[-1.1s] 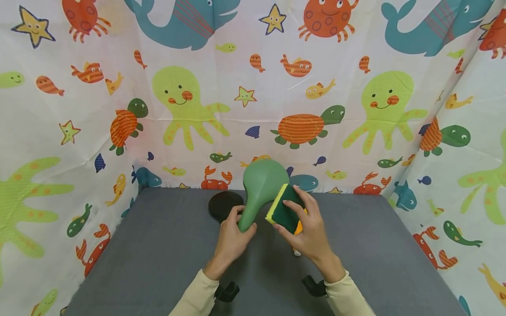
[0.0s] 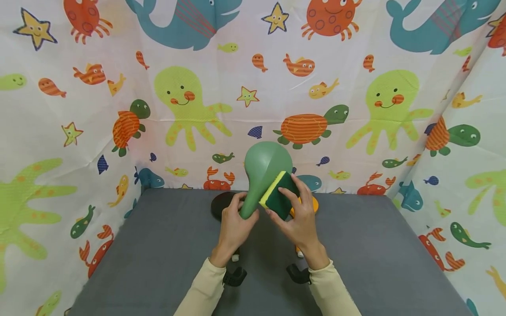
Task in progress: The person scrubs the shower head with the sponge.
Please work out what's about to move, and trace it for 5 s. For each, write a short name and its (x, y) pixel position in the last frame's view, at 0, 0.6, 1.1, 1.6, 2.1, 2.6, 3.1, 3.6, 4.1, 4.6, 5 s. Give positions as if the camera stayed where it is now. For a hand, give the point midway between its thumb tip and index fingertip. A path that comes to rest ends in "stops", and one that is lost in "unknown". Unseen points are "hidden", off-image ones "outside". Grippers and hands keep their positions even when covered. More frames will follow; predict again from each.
green shower head: (262, 178) (261, 180) (262, 180) (263, 181) (264, 183) (264, 184) (264, 185) (269, 188) (268, 188) (271, 193) (273, 195)
yellow and green sponge: (279, 195) (277, 198) (282, 197) (278, 199) (286, 196) (284, 198) (279, 200) (292, 195) (281, 199) (293, 195) (295, 194)
left hand: (256, 201) (254, 203) (254, 204) (255, 205) (253, 207) (252, 208) (251, 208) (254, 212) (254, 213) (254, 216) (258, 218)
right hand: (275, 199) (274, 203) (278, 201) (276, 204) (283, 201) (280, 203) (277, 205) (288, 199) (279, 204) (289, 198) (290, 198)

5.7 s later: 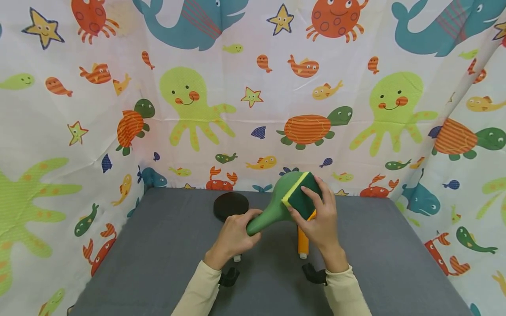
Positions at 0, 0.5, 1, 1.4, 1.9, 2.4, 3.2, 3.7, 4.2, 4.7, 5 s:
green shower head: (278, 201) (280, 209) (282, 208) (284, 206) (280, 198) (272, 190) (272, 186) (267, 183) (271, 187) stops
yellow and green sponge: (301, 196) (299, 197) (303, 195) (313, 192) (310, 192) (289, 199) (301, 195) (284, 201) (301, 196) (296, 198) (292, 200)
left hand: (263, 222) (267, 225) (267, 225) (265, 223) (264, 219) (261, 215) (261, 212) (259, 209) (263, 209) stops
right hand: (297, 197) (294, 199) (299, 196) (310, 192) (307, 192) (285, 202) (296, 197) (281, 206) (296, 200) (293, 203) (288, 206)

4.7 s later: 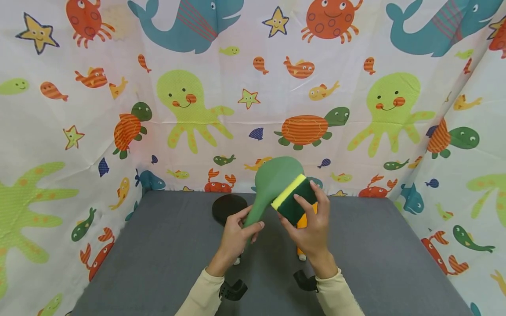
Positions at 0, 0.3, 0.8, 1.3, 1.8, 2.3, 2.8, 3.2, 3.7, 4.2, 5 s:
green shower head: (269, 190) (269, 190) (270, 192) (268, 192) (266, 193) (268, 196) (263, 195) (265, 200) (265, 199) (263, 191) (263, 186)
yellow and green sponge: (293, 199) (289, 201) (305, 196) (299, 199) (299, 200) (309, 197) (301, 199) (310, 197) (310, 197) (299, 199) (285, 203)
left hand: (264, 212) (264, 212) (261, 214) (258, 213) (253, 214) (253, 216) (249, 215) (249, 220) (249, 219) (252, 213) (255, 204)
right hand: (290, 204) (286, 208) (301, 202) (297, 206) (296, 206) (307, 199) (299, 204) (309, 199) (311, 199) (296, 203) (281, 209)

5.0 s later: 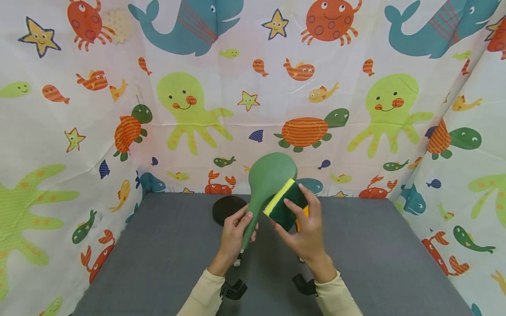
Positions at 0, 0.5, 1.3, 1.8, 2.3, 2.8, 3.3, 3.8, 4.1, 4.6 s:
green shower head: (263, 187) (261, 186) (254, 185) (251, 184) (250, 183) (255, 181) (258, 181) (251, 181) (255, 182) (264, 184)
yellow and green sponge: (285, 205) (271, 212) (259, 223) (256, 225) (257, 225) (258, 225) (262, 221) (254, 228) (256, 223) (274, 212)
left hand: (256, 206) (254, 205) (247, 202) (245, 201) (245, 199) (246, 200) (248, 200) (243, 199) (247, 200) (255, 204)
right hand: (281, 210) (268, 219) (255, 231) (252, 233) (253, 232) (254, 234) (259, 229) (250, 237) (255, 232) (270, 219)

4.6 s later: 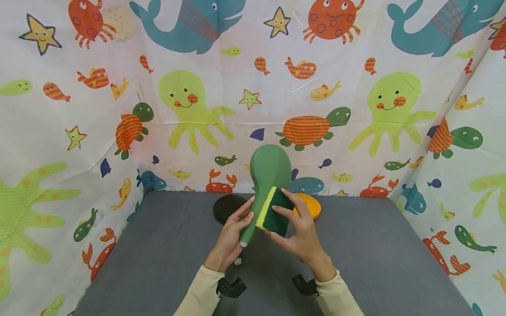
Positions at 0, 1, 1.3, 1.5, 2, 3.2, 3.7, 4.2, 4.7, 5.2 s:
green shower head: (266, 183) (257, 182) (261, 182) (262, 182) (252, 181) (257, 183) (258, 185) (262, 187) (264, 188) (267, 190)
yellow and green sponge: (275, 211) (263, 220) (267, 217) (269, 216) (256, 224) (266, 223) (270, 224) (275, 219) (275, 222) (275, 227)
right hand: (272, 218) (260, 228) (263, 225) (265, 224) (254, 232) (262, 231) (267, 232) (272, 228) (272, 231) (271, 236)

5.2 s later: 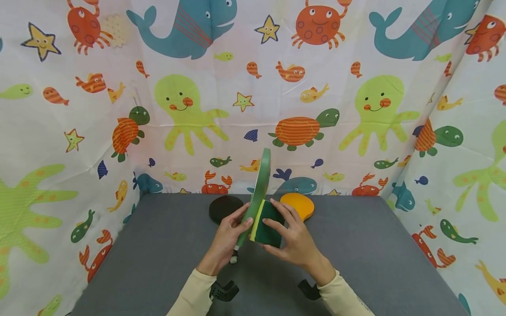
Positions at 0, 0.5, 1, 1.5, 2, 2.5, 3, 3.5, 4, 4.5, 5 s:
green shower head: (260, 189) (262, 191) (260, 191) (259, 190) (260, 191) (259, 190) (263, 195) (264, 202) (262, 206) (263, 214) (265, 217)
yellow and green sponge: (267, 223) (271, 221) (268, 222) (262, 232) (267, 222) (260, 233) (269, 226) (279, 218) (289, 210) (297, 205) (305, 204)
left hand: (254, 209) (256, 211) (253, 208) (253, 210) (255, 211) (255, 210) (259, 214) (259, 221) (256, 226) (253, 233) (253, 237)
right hand: (264, 231) (267, 228) (265, 230) (258, 241) (263, 230) (258, 243) (265, 235) (276, 226) (287, 219) (296, 213) (304, 207)

